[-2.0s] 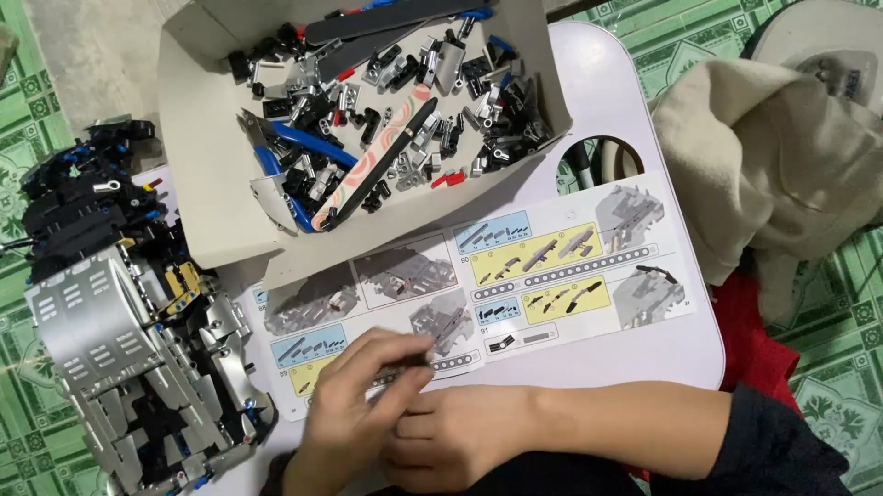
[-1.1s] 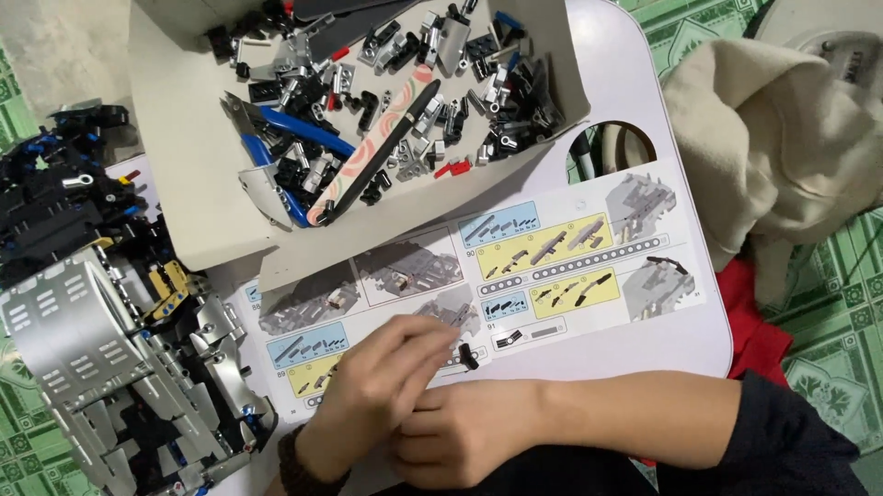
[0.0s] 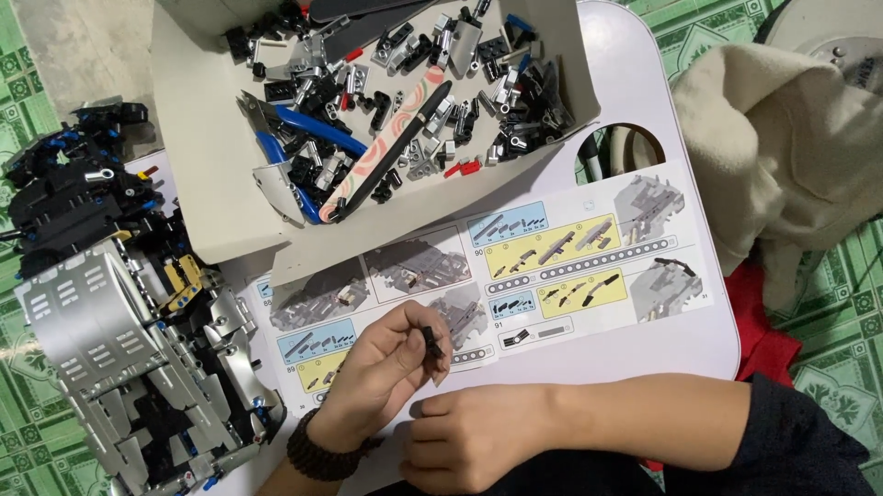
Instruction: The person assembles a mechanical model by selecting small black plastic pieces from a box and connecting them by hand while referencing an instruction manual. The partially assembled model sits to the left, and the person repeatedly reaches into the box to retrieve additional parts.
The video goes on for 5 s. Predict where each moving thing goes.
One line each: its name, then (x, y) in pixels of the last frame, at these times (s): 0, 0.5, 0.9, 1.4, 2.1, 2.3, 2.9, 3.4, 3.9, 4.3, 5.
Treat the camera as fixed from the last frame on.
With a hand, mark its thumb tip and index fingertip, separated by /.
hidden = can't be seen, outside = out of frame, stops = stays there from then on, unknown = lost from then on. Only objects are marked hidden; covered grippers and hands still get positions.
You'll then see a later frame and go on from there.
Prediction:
small black connector assembly: (430, 342) (437, 337) (443, 335) (449, 333) (447, 334) (446, 333) (445, 331) (416, 320) (419, 337) stops
left hand: (419, 336)/(439, 337) (428, 329)/(442, 335) (436, 329)/(449, 328) (439, 326)/(455, 329) (439, 326)/(453, 330) (437, 326)/(450, 328) (435, 325)/(451, 328) (409, 312)/(427, 319) (409, 326)/(434, 298) (408, 327)/(442, 297) (405, 320)/(431, 318)
right hand: (411, 474)/(408, 464) (415, 467)/(421, 457) (413, 466)/(415, 460) (413, 465)/(410, 458) (412, 457)/(412, 452) (413, 460)/(413, 453) (420, 482)/(394, 477) (428, 382)/(461, 317) (425, 353)/(448, 258) (421, 360)/(437, 268) (421, 352)/(417, 279)

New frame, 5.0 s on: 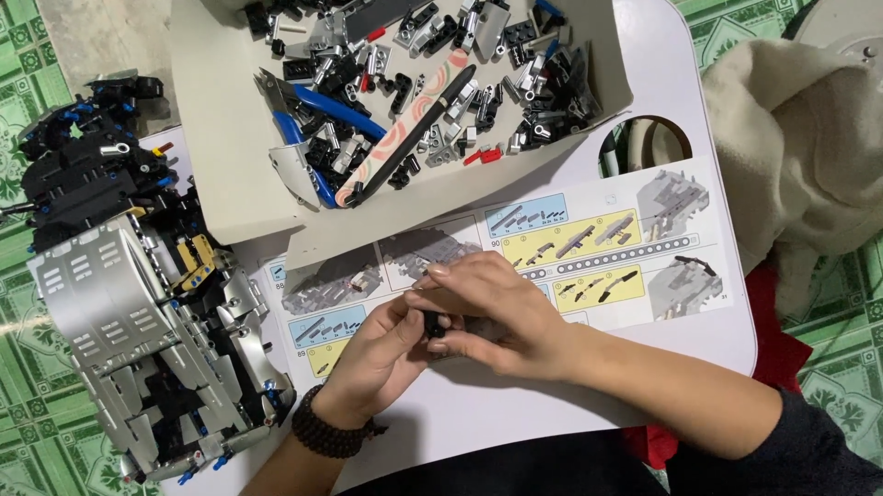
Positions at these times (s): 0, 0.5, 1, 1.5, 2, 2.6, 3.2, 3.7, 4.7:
small black connector assembly: (432, 324) (443, 327) (453, 331) (463, 330) (467, 335) (460, 338) (457, 334) (456, 336) (449, 331)
left hand: (419, 311)/(445, 310) (437, 341)/(438, 365) (447, 318)/(463, 322) (457, 319)/(468, 324) (463, 325)/(469, 329) (459, 321)/(470, 324) (450, 324)/(469, 325) (448, 325)/(464, 326) (422, 350)/(446, 344)
right hand: (436, 345)/(437, 271) (503, 398)/(472, 387) (449, 464)/(423, 449) (429, 453)/(423, 440) (431, 445)/(430, 437) (437, 459)/(427, 451) (529, 165)/(522, 151) (532, 171)/(525, 126) (446, 350)/(427, 311)

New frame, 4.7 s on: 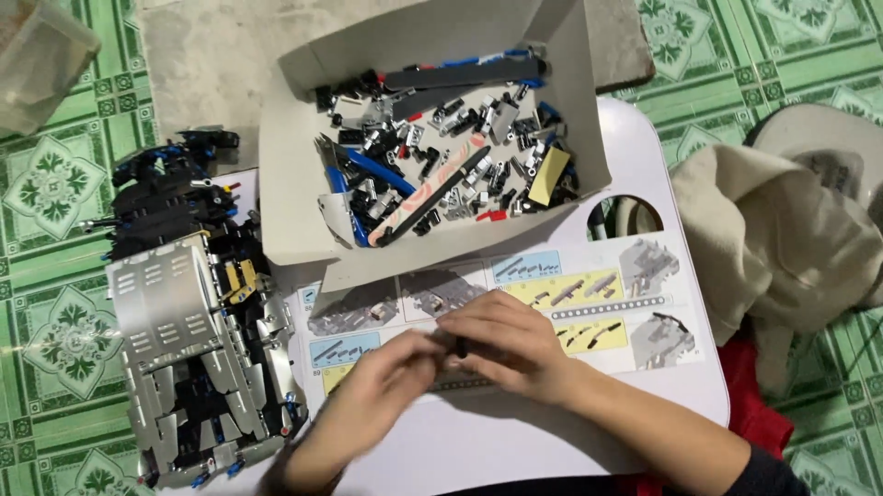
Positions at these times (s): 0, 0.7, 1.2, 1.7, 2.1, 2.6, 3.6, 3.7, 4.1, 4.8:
small black connector assembly: (459, 347) (452, 324) (449, 322) (448, 321) (450, 317) (479, 381) (462, 369) stops
small black plastic piece: hidden hidden hidden hidden hidden (453, 392) (453, 371) stops
curved silver panel: (337, 218) (337, 218) (360, 229) (356, 228) stops
left hand: (434, 364)/(455, 362) (323, 154)/(373, 137) (359, 226)/(359, 225) (332, 223)/(341, 209) (353, 172)/(347, 174) (449, 406)/(448, 398) (451, 370)/(458, 379) (446, 369)/(458, 380) (445, 363)/(463, 380) (446, 369)/(454, 380)
right hand: (457, 359)/(444, 326) (448, 346)/(435, 307) (444, 342)/(430, 305) (443, 340)/(429, 304) (445, 337)/(433, 301) (469, 407)/(456, 353) (457, 389)/(443, 341) (457, 389)/(440, 343) (458, 388)/(442, 340) (454, 398)/(439, 340)

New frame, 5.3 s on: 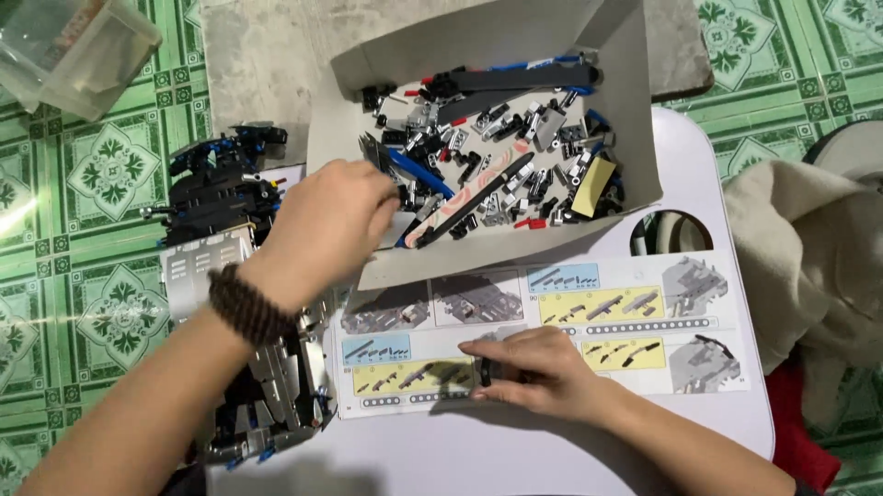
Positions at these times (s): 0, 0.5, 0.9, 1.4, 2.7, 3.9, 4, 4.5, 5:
small black connector assembly: (486, 372) (476, 359) (472, 355) (472, 358) (476, 351) (525, 290) (530, 285) stops
yellow paper strip: (593, 186) (593, 186) (593, 186) (593, 186) (593, 186) (593, 186) (593, 186) (517, 173) (518, 173)
pink patterned nail file: (466, 194) (466, 194) (466, 194) (466, 194) (452, 165) (439, 162) stops
slim black pen-like tool: (477, 200) (477, 200) (477, 200) (477, 200) (461, 175) (448, 171) stops
blue-handled cutters: (400, 168) (400, 168) (407, 165) (400, 169) (389, 184) (383, 173) stops
curved silver panel: (396, 227) (384, 214) (373, 149) stops
left hand: (397, 198)/(381, 226) (376, 209)/(367, 205) (378, 215)/(415, 202) (372, 214)/(401, 224) (409, 183)/(415, 171) (502, 254)/(539, 223) (516, 220)/(557, 185) (487, 199)/(488, 183) (510, 148)/(557, 116)
right hand: (478, 399)/(464, 346) (467, 382)/(453, 337) (462, 376)/(449, 335) (462, 380)/(450, 337) (465, 373)/(450, 334) (515, 318)/(515, 282) (515, 294)/(527, 258) stops

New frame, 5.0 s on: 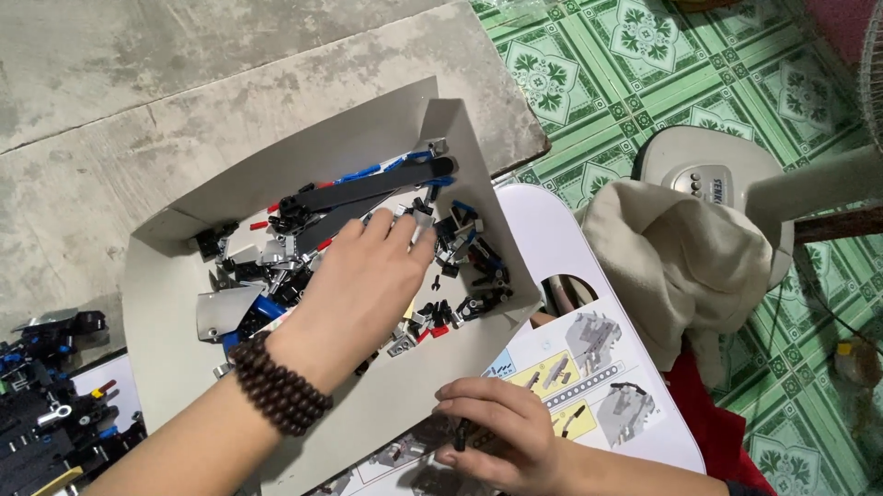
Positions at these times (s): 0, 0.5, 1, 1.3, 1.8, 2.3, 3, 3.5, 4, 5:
small black connector assembly: (459, 435) (461, 436) outside outside outside outside outside (445, 463) (444, 454) (442, 456)
short black plastic connector: hidden hidden outside outside outside outside outside (287, 422) hidden hidden
yellow paper strip: (410, 301) (418, 315) (429, 334) stops
slim black pen-like tool: (328, 313) (328, 313) (328, 313) (328, 313) (328, 313) (328, 313) (328, 313) (328, 313) (352, 305) (363, 376)
left hand: (389, 269)/(426, 227) (482, 266)/(473, 261) outside outside outside outside outside (240, 456)/(265, 440) (307, 337)/(313, 337) (282, 286)/(315, 281)
right hand: (442, 453)/(443, 406) (445, 456)/(444, 409) outside/(461, 493) outside outside outside outside (444, 477)/(428, 428) stops

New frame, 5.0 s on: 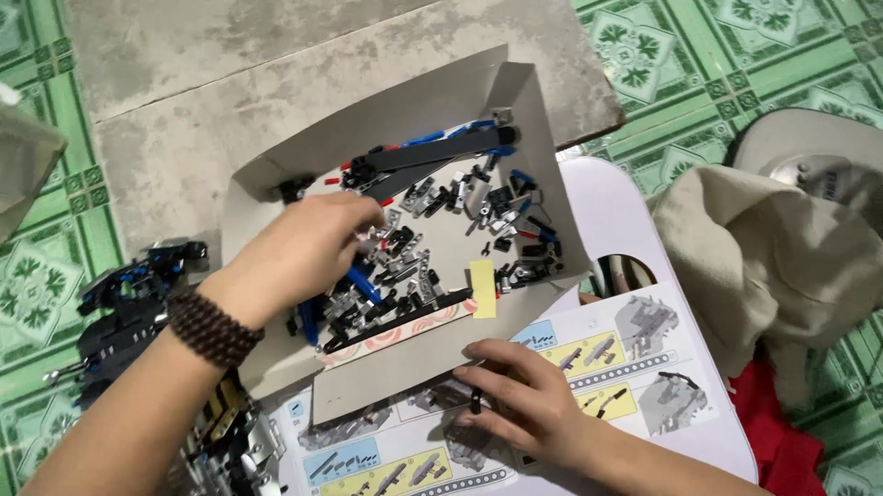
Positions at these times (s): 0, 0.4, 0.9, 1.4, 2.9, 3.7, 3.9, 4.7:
blue-handled cutters: (333, 282) (333, 282) (333, 282) (333, 282) (333, 282) (333, 282) (333, 282) (330, 248)
long black nail file: (440, 149) (450, 148) (455, 238) (424, 295) (418, 255) (449, 297) stops
left hand: (350, 232)/(379, 232) (387, 193)/(403, 181) (388, 261)/(406, 232) (330, 307)/(373, 263) (382, 317)/(362, 304) (294, 261)/(311, 229) (301, 274)/(302, 251) (332, 244)/(333, 228)

